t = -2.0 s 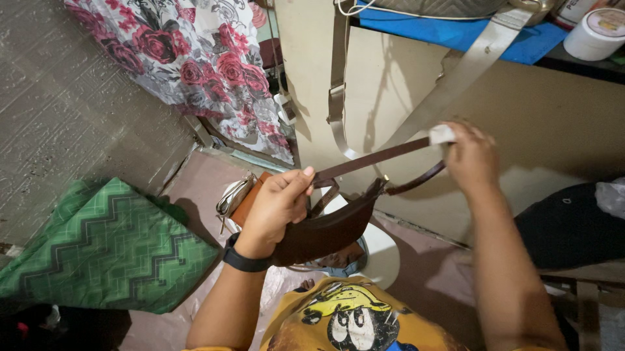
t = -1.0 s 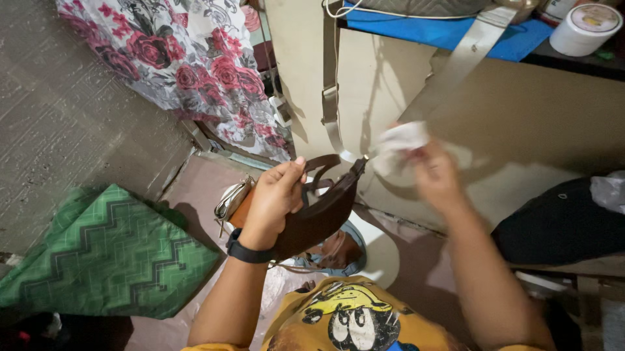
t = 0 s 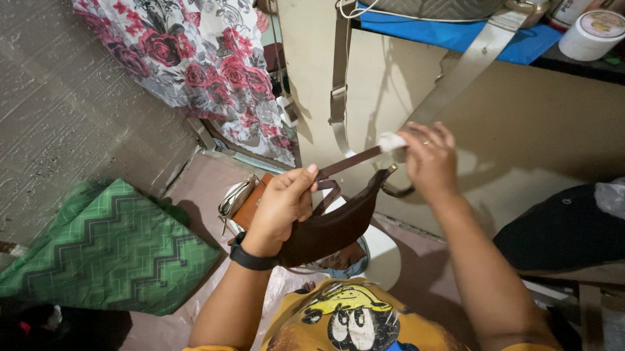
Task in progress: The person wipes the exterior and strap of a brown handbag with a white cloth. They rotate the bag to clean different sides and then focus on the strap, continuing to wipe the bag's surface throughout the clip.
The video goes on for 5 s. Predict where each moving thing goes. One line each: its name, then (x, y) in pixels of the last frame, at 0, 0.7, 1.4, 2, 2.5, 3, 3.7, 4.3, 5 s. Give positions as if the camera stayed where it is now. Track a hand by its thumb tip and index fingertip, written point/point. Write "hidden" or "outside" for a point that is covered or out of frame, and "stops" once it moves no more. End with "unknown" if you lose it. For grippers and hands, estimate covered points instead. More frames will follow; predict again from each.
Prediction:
white cloth: (393, 143) (461, 152) (336, 171) (351, 162) (435, 140) (460, 155) (340, 172) (347, 174) (452, 144)
left hand: (309, 167)/(311, 191) (285, 163)/(289, 188) (312, 159)/(317, 177) (321, 171)/(322, 195) (304, 173)/(303, 196) (297, 169)/(297, 194) (316, 162)/(321, 179) (326, 174)/(329, 197) (301, 175)/(301, 199)
right hand: (414, 147)/(399, 139) (474, 148)/(473, 142) (363, 167)/(349, 139) (377, 156)/(362, 148) (455, 142)/(445, 130) (475, 152)/(472, 139) (362, 171)/(346, 147) (368, 163)/(351, 155) (467, 147)/(460, 134)

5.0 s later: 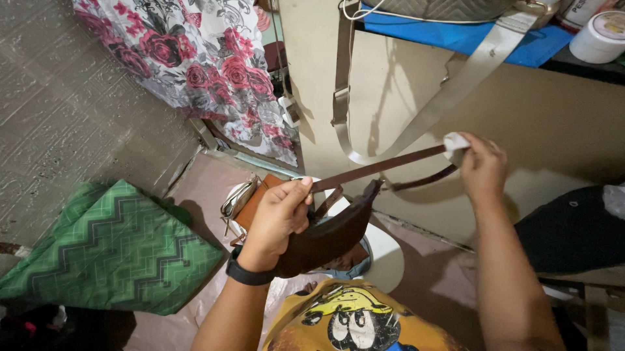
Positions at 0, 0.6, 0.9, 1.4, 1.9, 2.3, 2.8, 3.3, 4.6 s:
dark brown handbag: (327, 237) (316, 223) (332, 216) (348, 241) (347, 235) (340, 238) (366, 210) (409, 180) (381, 138)
white cloth: (455, 146) (473, 148) (343, 169) (355, 175) (420, 147) (478, 151) (453, 207) (476, 194) (352, 165)
left hand: (303, 178)/(303, 203) (293, 163)/(295, 186) (324, 160)/(328, 179) (345, 174)/(346, 192) (335, 171)/(335, 198) (320, 176)/(319, 202) (314, 111)/(319, 144) (421, 45)/(438, 41) (330, 166)/(341, 163)
right hand: (470, 150)/(463, 137) (479, 153)/(474, 150) (371, 174)/(357, 143) (380, 171)/(365, 158) (444, 154)/(431, 140) (494, 155)/(492, 141) (464, 196)/(447, 188) (471, 182)/(452, 170) (353, 234)/(345, 172)

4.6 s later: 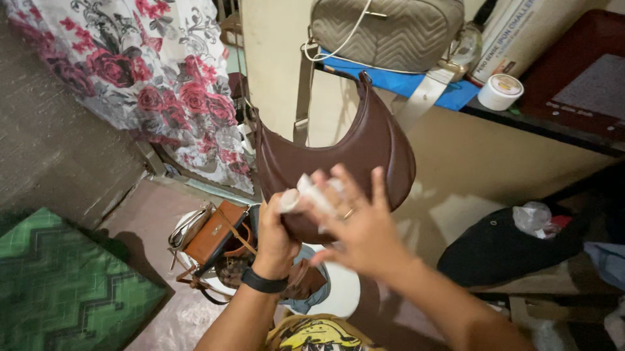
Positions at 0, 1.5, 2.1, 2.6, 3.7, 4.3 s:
dark brown handbag: (334, 168) (311, 182) (312, 195) (318, 199) (312, 199) (312, 182)
white cloth: (309, 193) (311, 170) (345, 136) (362, 144) (356, 144) (282, 212)
left hand: (287, 194)/(297, 191) (275, 196)/(286, 188) (277, 203)/(284, 181) (277, 200)/(284, 182) (277, 204)/(283, 184) (266, 199)/(277, 204)
right hand: (310, 260)/(302, 199) (302, 233)/(307, 174) (331, 186)/(337, 135) (372, 145)/(386, 119) (358, 165)/(349, 126) (288, 241)/(276, 209)

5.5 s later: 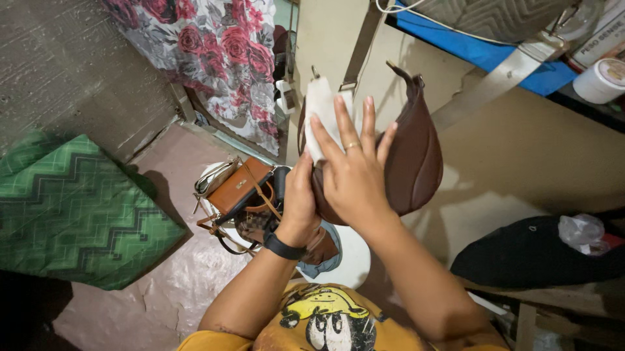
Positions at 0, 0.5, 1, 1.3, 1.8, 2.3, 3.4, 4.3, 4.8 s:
dark brown handbag: (386, 166) (347, 150) (362, 157) (370, 136) (370, 151) (367, 174) (369, 183) (367, 189) (348, 161)
white cloth: (325, 115) (366, 187) (443, 143) (365, 194) (457, 156) (440, 115) (449, 140) (434, 126) (391, 149)
left hand: (305, 152)/(326, 145) (284, 136)/(308, 130) (315, 145)/(325, 143) (314, 148)/(329, 146) (313, 160)/(318, 156) (313, 172)/(322, 145) (311, 177)/(319, 158) (321, 182)/(327, 162) (311, 157)/(312, 148)
right hand: (329, 161)/(312, 120) (379, 217)/(358, 194) (432, 172)/(444, 142) (330, 239)/(372, 193) (419, 190)/(465, 158) (479, 118)/(433, 99) (439, 142)/(448, 136) (429, 128)/(440, 122) (377, 182)/(390, 145)

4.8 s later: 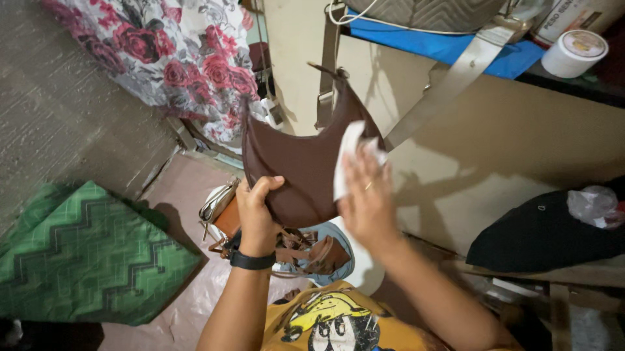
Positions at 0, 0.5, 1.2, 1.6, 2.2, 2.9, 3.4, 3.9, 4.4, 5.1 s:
dark brown handbag: (312, 175) (340, 166) (331, 185) (325, 182) (322, 180) (360, 176) (335, 191) (329, 159) (321, 182) (324, 164)
white cloth: (352, 158) (292, 182) (387, 129) (378, 135) (347, 149) (323, 167) (365, 142) (315, 194) (359, 124) (298, 193)
left hand: (274, 178)/(276, 168) (260, 157)/(288, 163) (277, 170)/(295, 160) (298, 198)/(301, 187) (298, 199)/(302, 191) (314, 199)/(315, 188) (308, 201)/(309, 186) (278, 170)/(284, 164) (286, 179)/(289, 167) (275, 177)/(283, 170)
right hand: (344, 192)/(348, 155) (297, 222)/(281, 180) (381, 153)/(389, 110) (365, 164)/(378, 123) (335, 176)/(339, 132) (326, 163)/(325, 152) (370, 147)/(367, 139) (303, 238)/(301, 198) (365, 138)/(378, 95) (285, 243)/(283, 201)

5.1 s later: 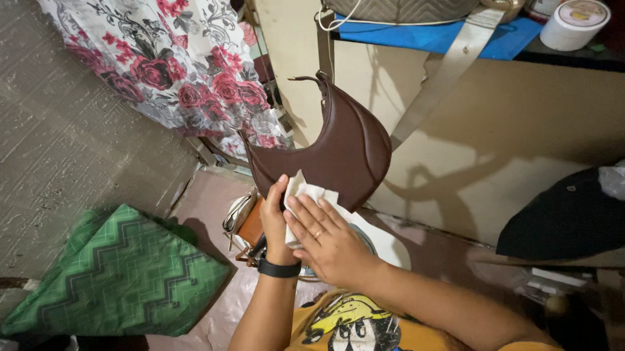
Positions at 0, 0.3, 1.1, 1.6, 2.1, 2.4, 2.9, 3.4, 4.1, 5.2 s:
dark brown handbag: (330, 168) (334, 163) (323, 190) (327, 166) (326, 187) (350, 185) (343, 191) (311, 179) (328, 204) (324, 206)
white cloth: (305, 200) (319, 187) (348, 124) (299, 196) (369, 146) (421, 141) (401, 137) (327, 205) (342, 136) (344, 144)
left hand: (283, 186)/(291, 178) (285, 183)/(294, 177) (286, 188)/(289, 177) (279, 181)/(291, 180) (281, 186)/(290, 176) (283, 189)/(298, 172) (321, 223)/(321, 198) (299, 211)/(303, 203) (315, 230)/(316, 207) (314, 230)/(314, 208)
right hand: (296, 250)/(290, 209) (313, 229)/(305, 193) (341, 153)/(338, 122) (296, 244)/(289, 208) (354, 173)/(374, 132) (401, 155)/(403, 136) (400, 152)/(404, 129) (309, 249)/(327, 199) (324, 166)/(341, 113) (331, 177)/(343, 124)

